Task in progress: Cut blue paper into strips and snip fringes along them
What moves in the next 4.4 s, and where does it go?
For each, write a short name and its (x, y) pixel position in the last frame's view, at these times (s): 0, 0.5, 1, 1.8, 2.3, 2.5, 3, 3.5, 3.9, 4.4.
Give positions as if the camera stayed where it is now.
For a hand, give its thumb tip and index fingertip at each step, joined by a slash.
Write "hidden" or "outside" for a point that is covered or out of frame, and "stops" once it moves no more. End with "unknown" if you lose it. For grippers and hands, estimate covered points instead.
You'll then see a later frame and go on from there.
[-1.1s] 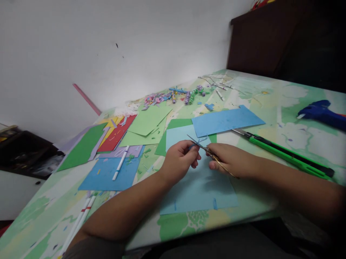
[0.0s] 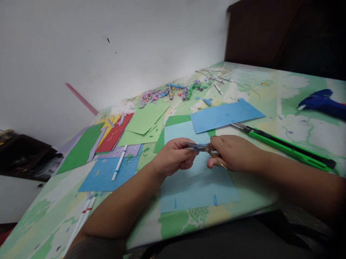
small fringed blue paper strip: (198, 147) (191, 135) (197, 142) (198, 143) (200, 146) (199, 150) (193, 139) (196, 141) (198, 142) (201, 142)
left hand: (201, 152)/(196, 153) (192, 137)/(190, 141) (197, 145)/(194, 151) (197, 147)/(197, 156) (200, 149)/(196, 151) (200, 152)/(197, 155) (194, 142)/(193, 148) (198, 148)/(198, 153) stops
right hand: (203, 165)/(212, 152) (205, 161)/(212, 154) (204, 166)/(213, 157) (202, 166)/(211, 158) (203, 164)/(213, 153) (203, 166)/(213, 153) (204, 163)/(211, 154) (202, 162)/(211, 156) (203, 164)/(213, 159) (203, 166)/(212, 160)

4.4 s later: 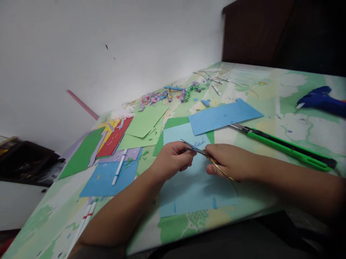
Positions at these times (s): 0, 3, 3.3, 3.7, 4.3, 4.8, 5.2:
gold-handled scissors: (206, 153) (210, 136) (209, 139) (206, 156) (204, 156) stops
small fringed blue paper strip: (198, 145) (134, 180) (166, 129) (188, 145) (196, 148) (198, 149) (196, 153)
left hand: (195, 154)/(194, 156) (164, 178)/(164, 189) (176, 134)/(176, 137) (191, 147)/(192, 153) (196, 152)/(196, 160) (195, 155)/(193, 164) (197, 159)/(194, 163)
right hand: (201, 169)/(210, 163) (214, 140)/(213, 152) (205, 148)/(210, 151) (200, 166)/(206, 162) (200, 173)/(206, 164) (199, 172)/(207, 162) (199, 170)/(210, 160)

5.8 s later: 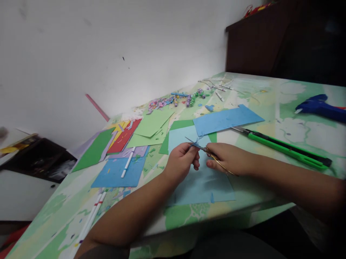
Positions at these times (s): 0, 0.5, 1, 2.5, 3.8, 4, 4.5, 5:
small fringed blue paper strip: (196, 143) (200, 145) (203, 150) (204, 147) (195, 146) (196, 148) (197, 146) (195, 142)
left hand: (198, 145)/(197, 154) (199, 148)/(198, 159) (201, 153)/(199, 158) (197, 152)/(197, 162) (195, 149)/(196, 154) (196, 151)/(196, 156) (198, 151)/(195, 156) (194, 145)/(196, 150)

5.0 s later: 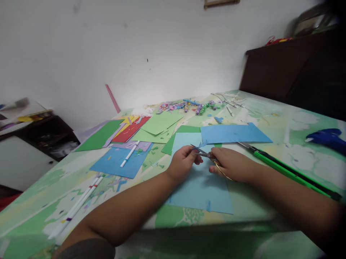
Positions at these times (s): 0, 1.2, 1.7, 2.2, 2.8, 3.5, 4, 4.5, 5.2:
small fringed blue paper strip: (201, 147) (206, 152) (202, 151) (206, 151) (207, 157) (202, 153) (200, 151) (204, 151) (205, 151)
left hand: (199, 149)/(200, 155) (201, 157)/(200, 167) (200, 154)/(199, 162) (199, 157)/(200, 167) (204, 160)/(201, 168) (202, 157)/(202, 161) (201, 154)/(202, 159) (201, 155)/(203, 163) (200, 155)/(201, 162)

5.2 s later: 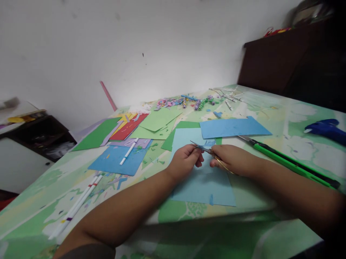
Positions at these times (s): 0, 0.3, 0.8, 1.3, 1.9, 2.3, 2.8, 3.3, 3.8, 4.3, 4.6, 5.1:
small fringed blue paper strip: (207, 145) (206, 146) (198, 143) (201, 144) (200, 142) (199, 143) (204, 143) (206, 142) (207, 145) (201, 142) (205, 141) (206, 141)

